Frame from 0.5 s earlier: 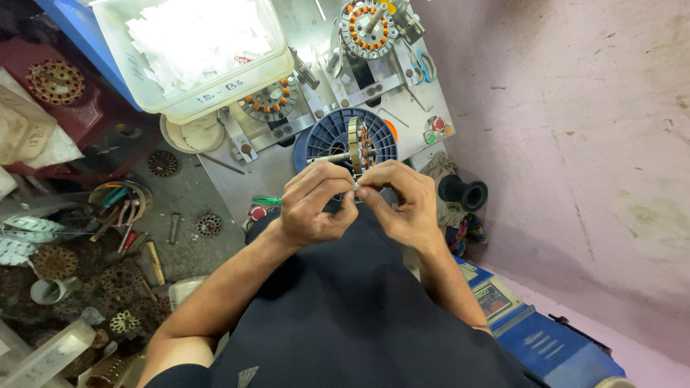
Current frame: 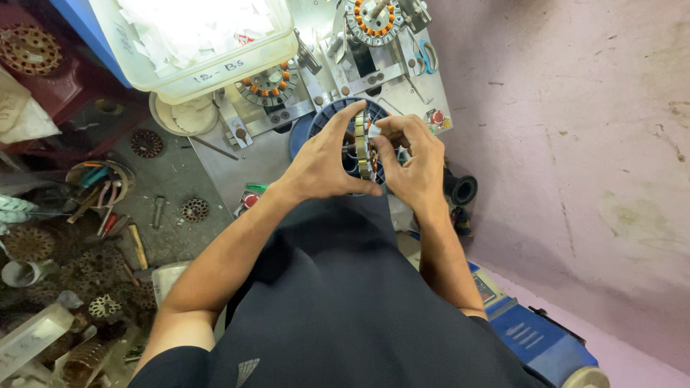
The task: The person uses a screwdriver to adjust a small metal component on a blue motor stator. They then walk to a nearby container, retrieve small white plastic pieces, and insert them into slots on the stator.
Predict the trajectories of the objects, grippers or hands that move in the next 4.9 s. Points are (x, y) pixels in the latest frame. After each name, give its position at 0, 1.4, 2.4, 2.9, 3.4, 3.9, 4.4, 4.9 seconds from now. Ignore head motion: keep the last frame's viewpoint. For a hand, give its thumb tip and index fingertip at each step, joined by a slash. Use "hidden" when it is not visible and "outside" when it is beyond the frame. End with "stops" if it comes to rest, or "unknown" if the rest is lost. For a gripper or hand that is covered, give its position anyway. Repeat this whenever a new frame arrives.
small white plastic insulation piece: (374, 130) (369, 149) hidden hidden hidden hidden hidden hidden
left hand: (379, 192)/(361, 99) (354, 154)/(356, 146) (351, 152)/(354, 152) (356, 146)/(354, 149) (238, 40)/(228, 29) (224, 12)/(205, 4) (351, 175)/(352, 166) (352, 183)/(355, 172)
right hand: (378, 137)/(381, 122) (377, 150)/(378, 143) (377, 152)/(375, 146) (382, 158)/(381, 152) (383, 156)/(380, 147) (388, 157)/(386, 147) (367, 174)/(368, 164) (367, 176)/(365, 170)

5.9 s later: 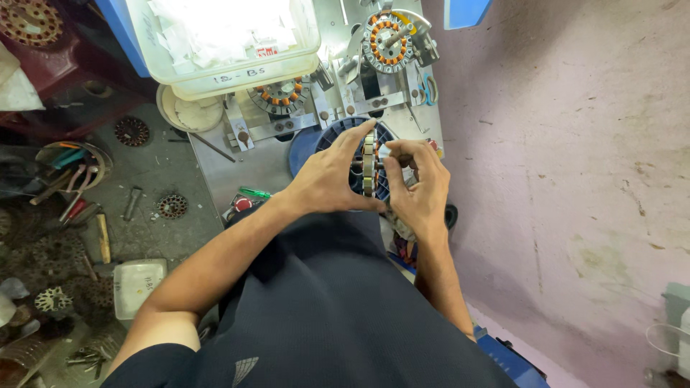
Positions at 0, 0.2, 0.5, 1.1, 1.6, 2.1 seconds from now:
left hand: (380, 206)/(371, 121) (379, 207)/(374, 127) (378, 204)/(376, 131) (363, 175)/(356, 143) (363, 168)/(365, 162) (358, 169)/(359, 167)
right hand: (388, 158)/(390, 145) (383, 160)/(383, 148) (384, 163)/(381, 155) (384, 170)/(390, 154) (379, 168)/(381, 161) (375, 172)/(376, 165)

